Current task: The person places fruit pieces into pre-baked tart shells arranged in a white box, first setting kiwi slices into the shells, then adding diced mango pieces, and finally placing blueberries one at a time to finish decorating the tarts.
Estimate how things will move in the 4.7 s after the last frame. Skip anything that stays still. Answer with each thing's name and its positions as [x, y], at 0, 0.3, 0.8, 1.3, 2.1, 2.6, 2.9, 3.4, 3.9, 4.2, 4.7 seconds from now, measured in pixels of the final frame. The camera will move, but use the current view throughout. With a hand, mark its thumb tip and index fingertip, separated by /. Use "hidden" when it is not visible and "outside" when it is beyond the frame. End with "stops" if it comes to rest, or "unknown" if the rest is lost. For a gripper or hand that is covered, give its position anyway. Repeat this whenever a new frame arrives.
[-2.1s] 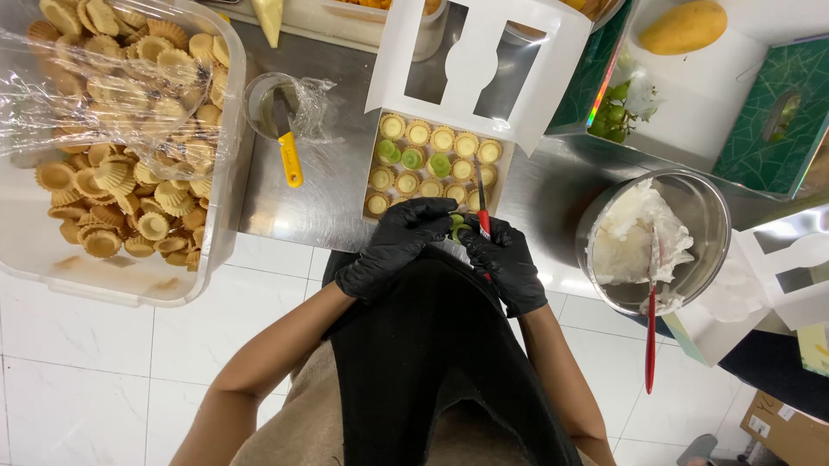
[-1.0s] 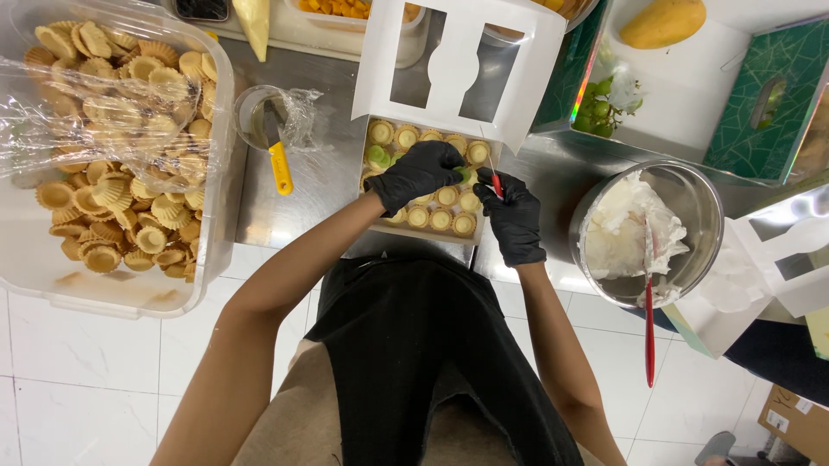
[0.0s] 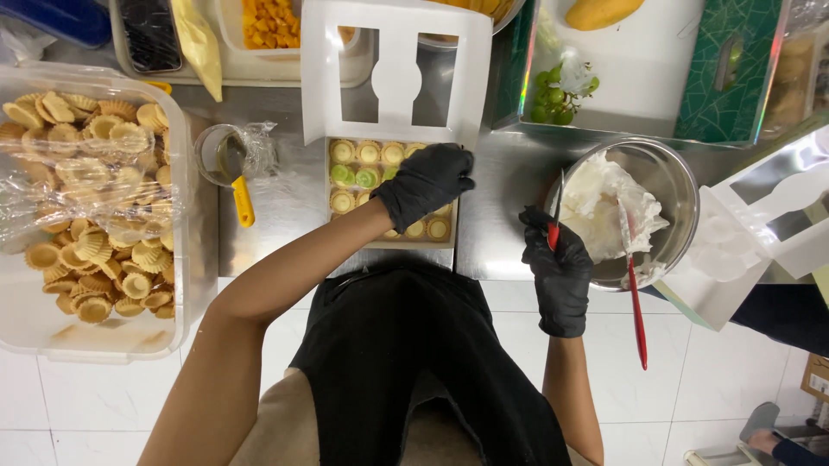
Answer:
red-handled paring knife: [554, 224] [573, 232] [584, 219] [586, 211] [484, 234] [443, 257] [439, 265] [437, 263] [426, 275] [423, 277] [429, 262]
green grape: hidden hidden hidden hidden [453, 192] [410, 238] [399, 255] [388, 256] [385, 250] [381, 251] [395, 263]
left hand: [472, 186]/[462, 175] [567, 88]/[569, 83] [543, 62]/[534, 45] [578, 36]/[575, 35] [451, 214]/[465, 162] [406, 265]/[413, 207] [400, 280]/[404, 223] [386, 283]/[401, 230] [387, 278]/[388, 220] [384, 275]/[382, 220] [390, 289]/[401, 237]
right hand: [534, 247]/[536, 215] [550, 243]/[537, 219] [565, 231]/[553, 208] [572, 226]/[554, 201] [489, 259]/[505, 204] [448, 275]/[460, 222] [445, 283]/[453, 231] [443, 283]/[446, 236] [433, 302]/[437, 241] [428, 303]/[432, 250] [438, 284]/[440, 227]

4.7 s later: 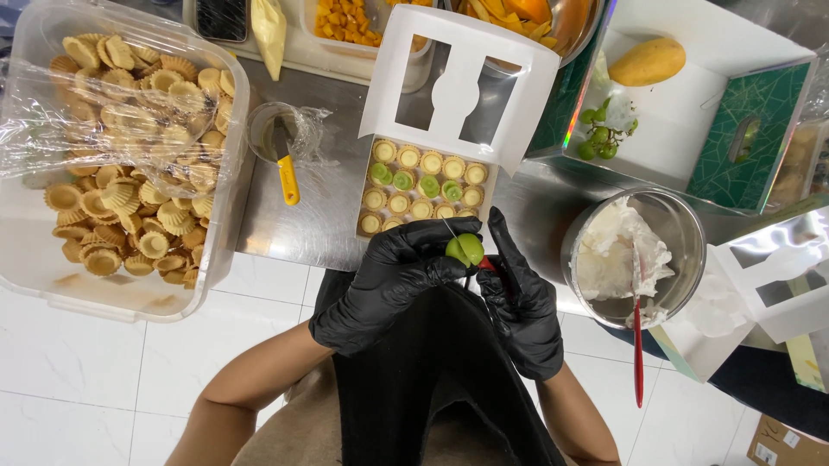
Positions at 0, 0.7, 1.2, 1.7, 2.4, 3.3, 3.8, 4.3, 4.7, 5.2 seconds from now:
red-handled paring knife: [478, 258] [467, 250] [481, 249] [495, 244] [485, 263] [525, 243] [525, 241] [513, 228] [450, 223] [595, 114]
green grape: [464, 250] [454, 240] [464, 241] [471, 253] [463, 268] [475, 193] stops
left hand: [458, 273]/[471, 227] [453, 264]/[456, 213] [451, 247]/[464, 226] [456, 259]/[468, 246] [459, 272]/[469, 265] [474, 192]/[478, 185] [479, 192]/[488, 182] [481, 211]/[480, 191] [427, 220]/[440, 206] [318, 58]/[303, 36]
right hand: [482, 280]/[496, 226] [449, 285]/[468, 227] [493, 264]/[483, 245] [474, 270]/[475, 244] [474, 285]/[476, 262] [507, 254]/[517, 233] [505, 252]/[515, 232] [493, 241]/[498, 225] [440, 238]/[446, 209] [583, 128]/[585, 119]

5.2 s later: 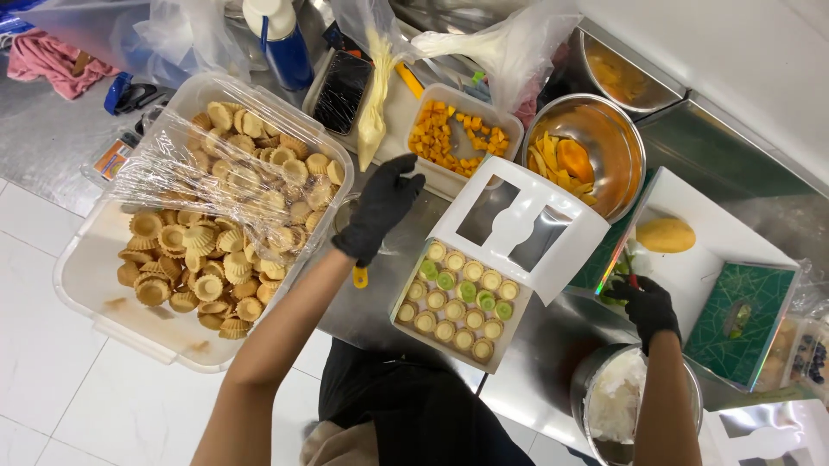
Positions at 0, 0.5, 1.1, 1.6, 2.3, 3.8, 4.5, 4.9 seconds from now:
red-handled paring knife: [631, 274] [654, 295] [563, 381] [542, 366] [536, 350] [539, 382] [521, 374] [521, 374]
plastic tub of diced mango: [464, 136] [464, 127] [408, 88] [333, 423] [349, 353] [351, 329] stops
left hand: [421, 179]/[413, 159] [421, 113]/[418, 122] [334, 87]/[337, 68] [247, 422]/[270, 403] [299, 364]/[307, 348] [389, 361]/[392, 347] [389, 345]/[396, 334] [389, 343]/[396, 336]
right hand: [619, 284]/[620, 275] [635, 306]/[640, 295] [554, 383]/[554, 362] [525, 373]/[530, 355] [525, 353]/[527, 348] [526, 386]/[532, 370] [517, 390]/[540, 369] [503, 385]/[524, 363]

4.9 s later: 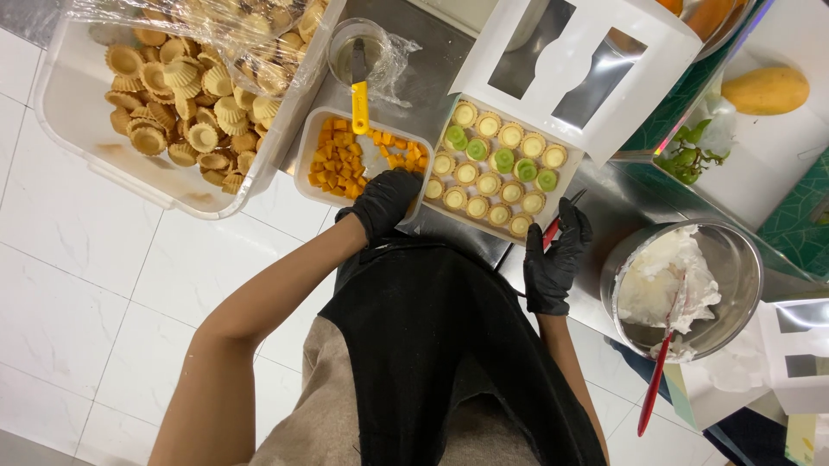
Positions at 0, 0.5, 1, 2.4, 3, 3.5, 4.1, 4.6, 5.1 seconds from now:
diced mango pieces: hidden [401, 182] [457, 212] [450, 197] stops
diced mango pieces: hidden hidden hidden hidden hidden hidden hidden [406, 209] [445, 207]
left hand: [407, 193]/[414, 186] [401, 198]/[405, 179] [445, 215]/[452, 203] [344, 165]/[349, 149] [355, 165]/[359, 150] [404, 207]/[410, 193] [409, 210]/[408, 204] [402, 204]/[407, 199] [431, 209]/[435, 211]
right hand: [533, 230]/[562, 203] [487, 226]/[496, 200] [453, 232]/[453, 199] [462, 214]/[443, 184] [451, 208]/[450, 194] [469, 212]/[468, 193] [466, 221]/[467, 199] [439, 228]/[438, 200] [433, 224]/[434, 191]

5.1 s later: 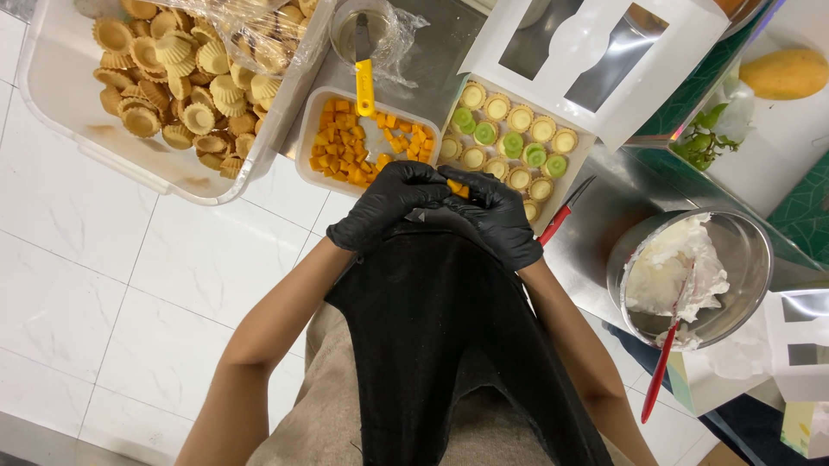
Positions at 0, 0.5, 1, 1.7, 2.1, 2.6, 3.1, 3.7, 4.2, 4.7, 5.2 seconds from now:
diced mango pieces: [457, 189] [489, 196] stops
left hand: [442, 190]/[446, 192] [438, 172]/[433, 166] [392, 155]/[392, 152] [387, 168]/[383, 155] [386, 173]/[390, 153] [421, 175]/[419, 145] [422, 168]/[424, 154] [425, 165]/[422, 154] [421, 168]/[425, 167] [403, 160]/[414, 158] [405, 158]/[420, 161]
right hand: [445, 206]/[446, 172] [484, 205]/[485, 184] [486, 202]/[485, 185] [482, 208]/[482, 185] [480, 205]/[478, 185] [482, 210]/[483, 188] [489, 207]/[491, 185] [496, 204]/[498, 183] [479, 201]/[480, 175] [414, 183]/[417, 148] [434, 188]/[431, 161]

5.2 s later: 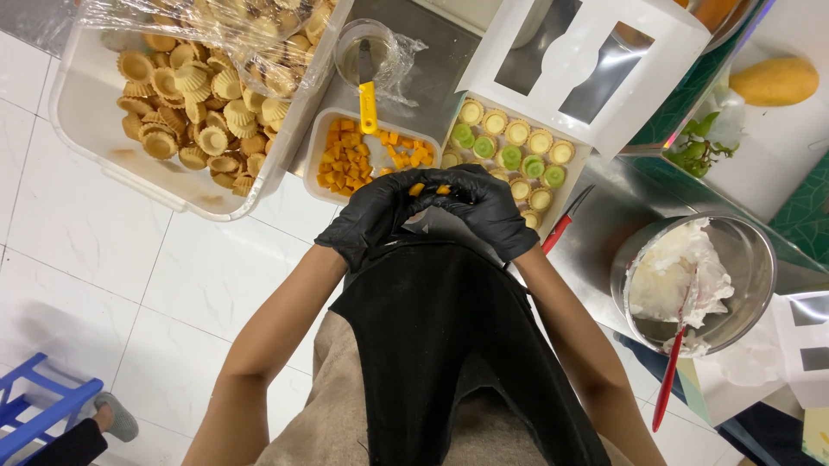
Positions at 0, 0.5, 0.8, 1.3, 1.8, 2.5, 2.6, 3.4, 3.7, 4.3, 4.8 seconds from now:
diced mango pieces: [430, 189] [497, 205] [519, 206] [516, 210] [510, 207] [512, 209] [513, 208] hidden hidden [520, 213] [520, 213]
diced mango pieces: hidden hidden hidden hidden hidden hidden hidden [417, 154] [458, 200] [555, 218] [539, 221]
left hand: [409, 174]/[425, 175] [492, 215]/[503, 194] [520, 213]/[521, 178] [502, 193]/[510, 165] [410, 146]/[409, 118] [431, 164]/[421, 144] [434, 160]/[426, 147] [417, 163]/[419, 149] [444, 206]/[450, 189] [437, 183]/[435, 166] [400, 159]/[391, 140]
right hand: [438, 201]/[435, 176] [500, 220]/[500, 186] [525, 222]/[526, 202] [514, 219]/[515, 202] [516, 213]/[517, 199] [506, 212]/[515, 199] [506, 212]/[516, 200] [503, 212]/[507, 195] [455, 221]/[453, 181] [551, 231]/[561, 213] [546, 228]/[541, 219]

